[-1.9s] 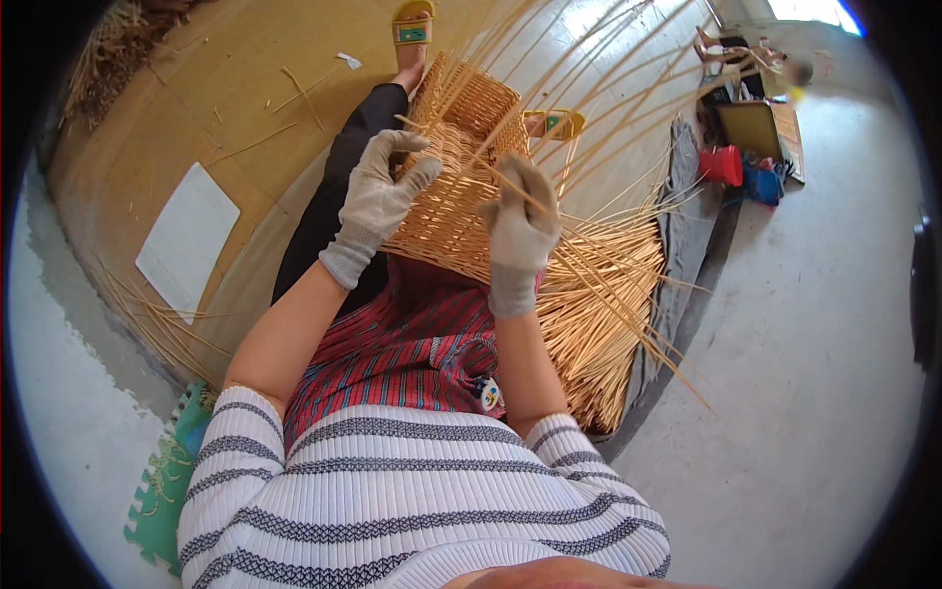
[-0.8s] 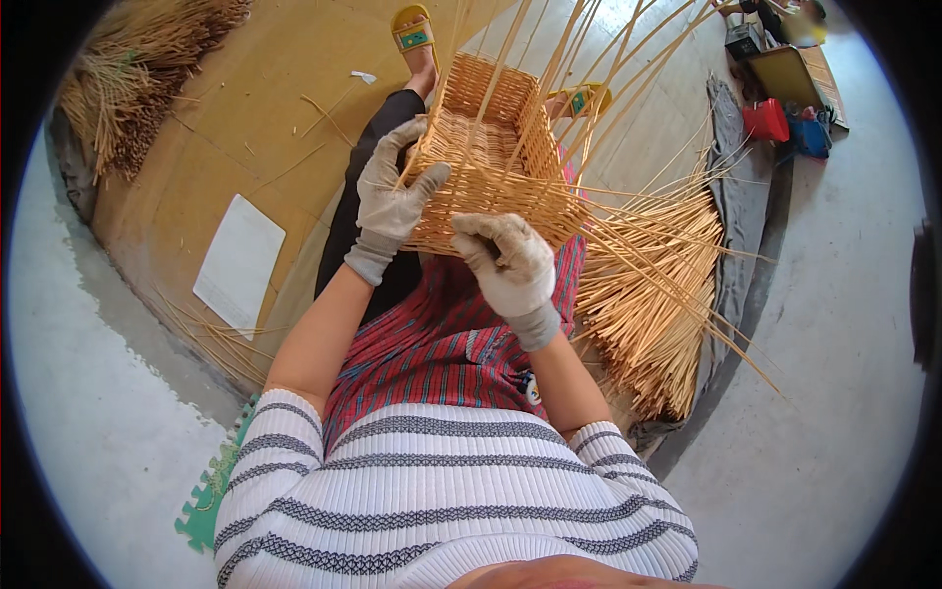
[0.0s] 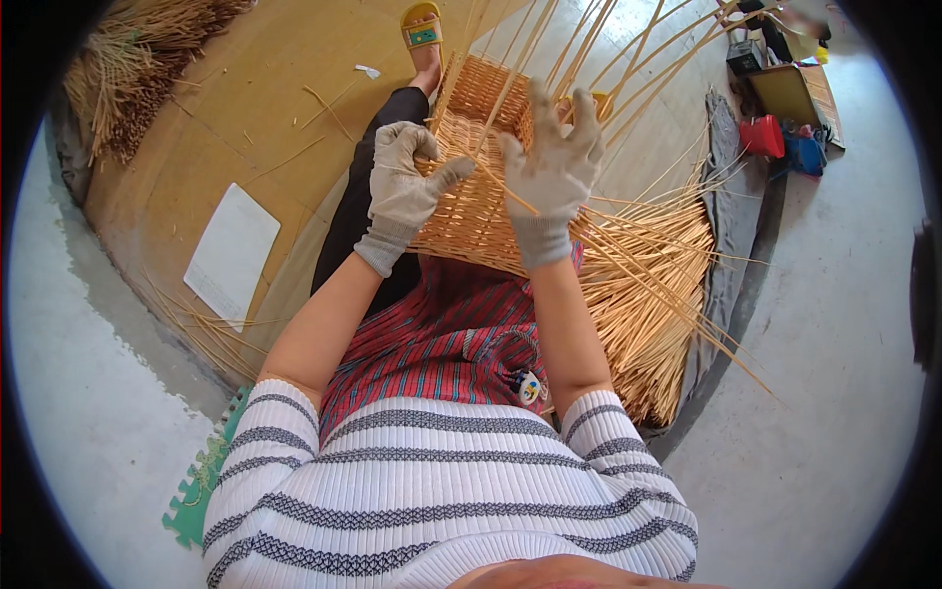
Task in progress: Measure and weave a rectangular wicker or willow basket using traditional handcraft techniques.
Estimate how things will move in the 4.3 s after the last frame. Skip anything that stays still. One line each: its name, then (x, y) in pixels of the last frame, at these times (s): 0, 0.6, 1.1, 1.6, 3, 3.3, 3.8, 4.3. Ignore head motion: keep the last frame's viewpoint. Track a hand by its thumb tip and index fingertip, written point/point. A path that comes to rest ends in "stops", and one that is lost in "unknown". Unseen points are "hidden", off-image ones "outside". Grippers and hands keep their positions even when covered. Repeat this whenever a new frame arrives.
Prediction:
rectangular wicker basket: (478, 169) (496, 128) (500, 106) (509, 111) (495, 86) (529, 113) stops
red-handled pruning shears: hidden hidden hidden hidden (519, 311) (518, 308) (525, 325) (582, 288)
left hand: (474, 165)/(431, 157) (469, 92)/(454, 76) (474, 53)/(477, 37) (492, 68)/(501, 47) (453, 47)/outside (525, 358)/(550, 348) (508, 396)/(525, 384) (518, 408)/(537, 392)
right hand: (518, 141)/(535, 106) (545, 139)/(583, 104) (544, 100)/(571, 66) (547, 107)/(575, 71) (499, 330)/(503, 329) (506, 306)/(534, 331) (512, 337)/(518, 337) (557, 290)/(559, 288)

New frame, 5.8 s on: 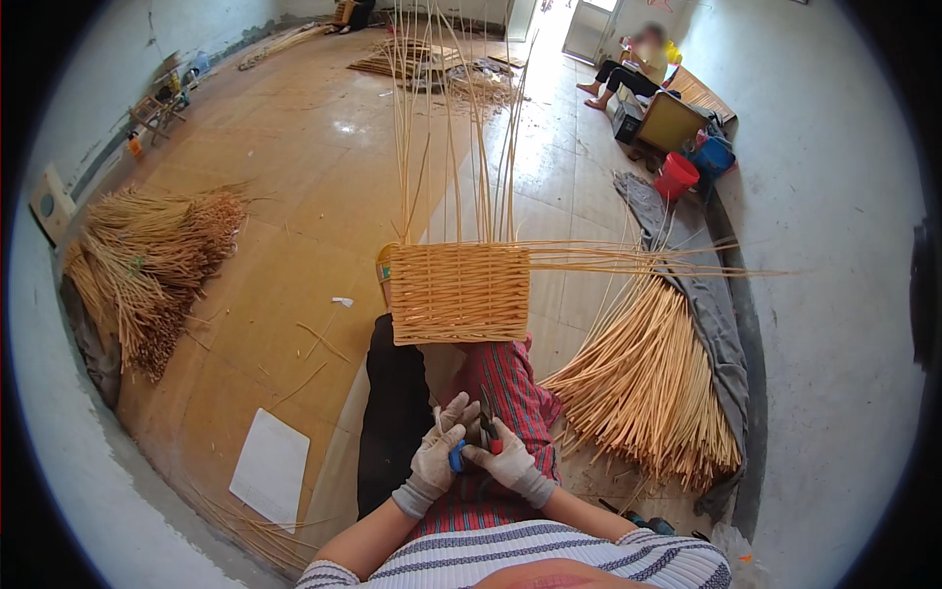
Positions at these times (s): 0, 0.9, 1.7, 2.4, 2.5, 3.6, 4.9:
red-handled pruning shears: (490, 427) (517, 405) (532, 383) (547, 375) (548, 374) (560, 375) (436, 303)
small blue tape measure: (458, 455) (469, 442) (461, 380) (464, 394) (464, 394) (447, 401) hidden
left hand: (456, 423)/(465, 401) (463, 421)/(469, 407) (457, 335)/(473, 345) (457, 355)/(468, 353) (457, 356)/(468, 353) (432, 363)/(430, 351) (447, 365)/(444, 347)
right hand: (466, 450)/(479, 421) (482, 430)/(485, 411) (504, 407)/(514, 383) (524, 389)/(524, 369) (525, 389)/(525, 369) (535, 387)/(535, 367) (457, 278)/(435, 264)

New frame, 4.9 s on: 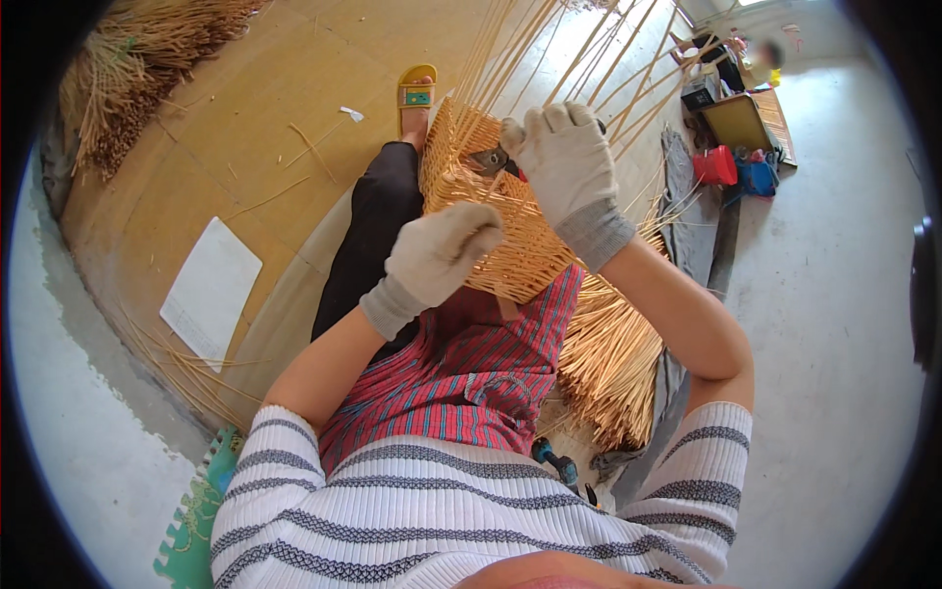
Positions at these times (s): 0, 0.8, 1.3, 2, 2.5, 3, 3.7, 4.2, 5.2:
rectangular wicker basket: (486, 199) (486, 199) (500, 209) (505, 214) (505, 219) (483, 204) (483, 205) (495, 212) (530, 221)
red-handled pruning shears: (500, 162) (581, 196) (591, 197) (545, 202) (597, 206) (554, 195) (586, 214) (610, 233) (656, 370)
left hand: (492, 239)/(500, 218) (396, 175)/(396, 158) (458, 207)/(460, 160) (458, 203)/(474, 182) (470, 219)/(496, 190) (562, 243)/(570, 227) (586, 256)/(582, 253) (620, 269)/(627, 250) (546, 244)/(576, 224)
right hand: (538, 147)/(522, 120) (617, 179)/(601, 163) (605, 222)/(615, 183) (571, 234)/(580, 200) (622, 225)/(614, 177) (589, 181)/(570, 160) (619, 196)/(602, 179) (633, 210)/(622, 196) (618, 342)/(639, 325)

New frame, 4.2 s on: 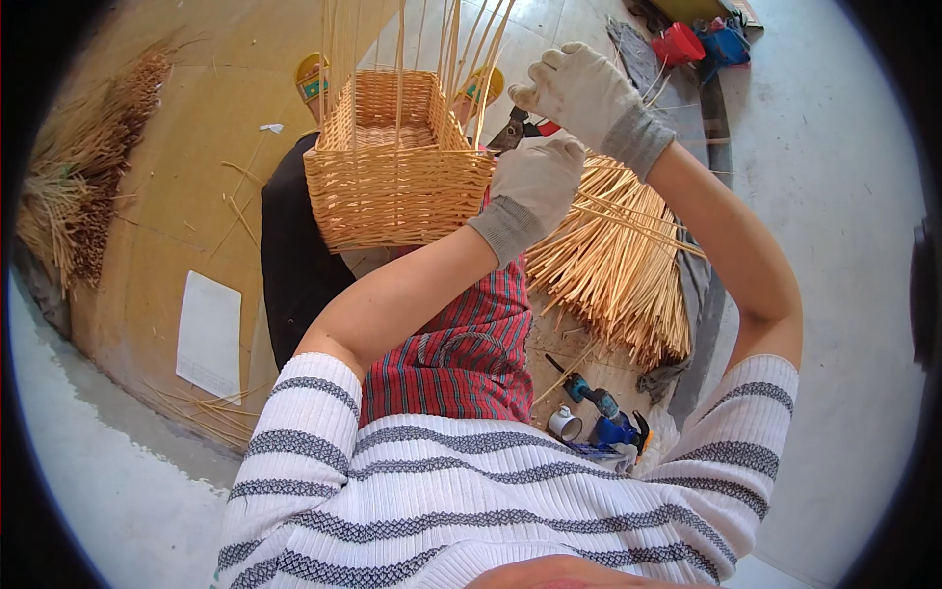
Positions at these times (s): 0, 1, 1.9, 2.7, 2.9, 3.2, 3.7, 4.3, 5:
rectangular wicker basket: (397, 162) (414, 158) (400, 160) (393, 164) (393, 164) (393, 164) (393, 164) (383, 153) (362, 117)
red-handled pruning shears: (518, 133) (646, 277) (599, 286) stops
small blue tape measure: hidden hidden hidden (432, 255) (446, 259) (562, 145) (547, 158) hidden hidden
left hand: (562, 170)/(564, 147) (438, 174)/(463, 139) (393, 207)/(404, 156) (445, 245)/(432, 235) (436, 247)/(428, 253) (291, 148)/(296, 157) (296, 154)/(292, 163) (479, 203)/(477, 156) (203, 173)/(208, 159)
right hand: (548, 99)/(527, 89) (585, 255)/(604, 228) (519, 254)/(521, 242) (442, 263)/(430, 234) (428, 272)/(437, 221) (534, 141)/(550, 134) (526, 159)/(541, 156) (467, 344)/(469, 328) (523, 78)/(531, 59)

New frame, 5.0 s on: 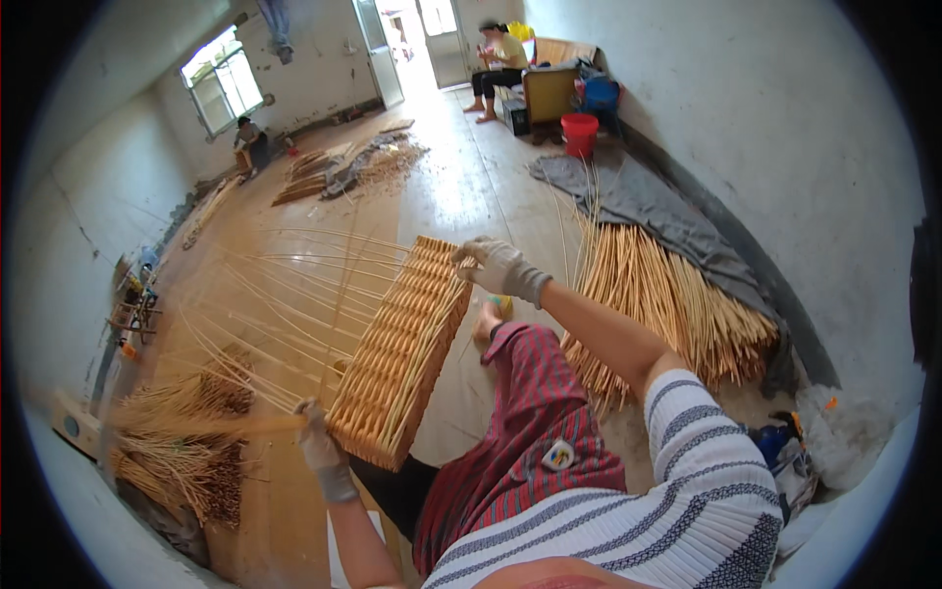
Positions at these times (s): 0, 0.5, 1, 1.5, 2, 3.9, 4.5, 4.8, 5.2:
rectangular wicker basket: (400, 350) (439, 338) (470, 320) (474, 335) (466, 324) (455, 371) stops
left hand: (318, 404)/(318, 401) (311, 459)/(323, 435) (325, 320)/(341, 320) (341, 322)/(359, 322) (332, 341)/(351, 336) (357, 417)/(350, 407) (366, 435)/(360, 435) (379, 412)/(350, 393) (382, 405)/(352, 393)
right hand: (461, 275)/(459, 261) (480, 180)/(474, 190) (560, 217)/(552, 226) (565, 244)/(554, 255) (551, 227)/(544, 241) (531, 331)/(528, 306) (379, 477)/(364, 464) (416, 425)/(410, 421) (437, 367)/(435, 368)

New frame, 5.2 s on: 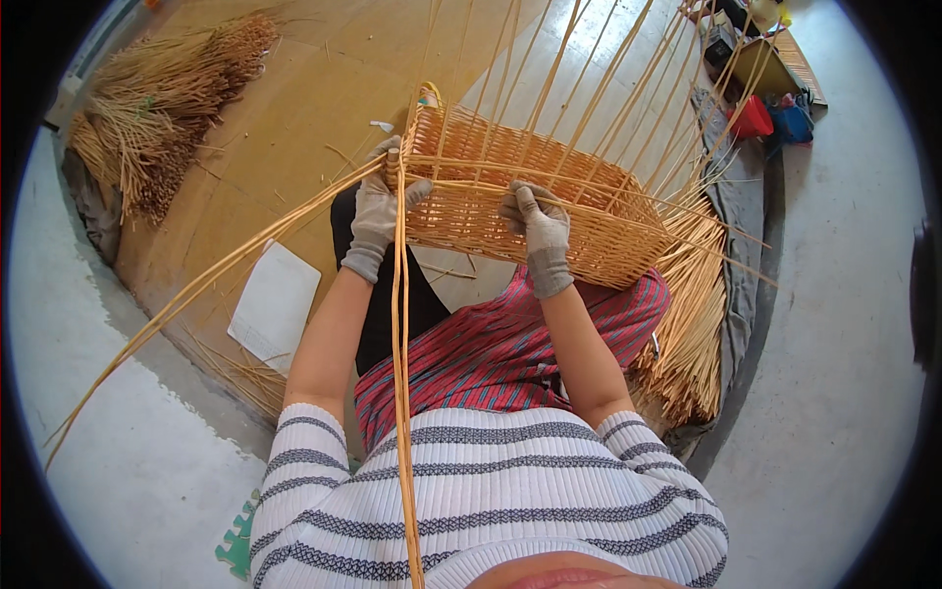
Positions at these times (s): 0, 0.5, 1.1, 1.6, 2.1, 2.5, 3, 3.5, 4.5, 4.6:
left hand: (432, 186)/(402, 144) (430, 175)/(401, 156) (417, 176)/(395, 162) (480, 174)/(461, 183) (518, 226)/(545, 188) (555, 233)/(593, 203) (616, 255)/(641, 228) (549, 258)/(555, 237) (447, 233)/(436, 190) (441, 233)/(441, 183)
right hand: (523, 191)/(515, 187) (495, 136)/(493, 115) (528, 155)/(558, 127) (543, 123)/(544, 96) (618, 165)/(656, 139) (655, 186)/(672, 171) (657, 234)/(657, 233) (652, 252)/(657, 257) (546, 185)/(552, 177) (541, 174)/(550, 163)

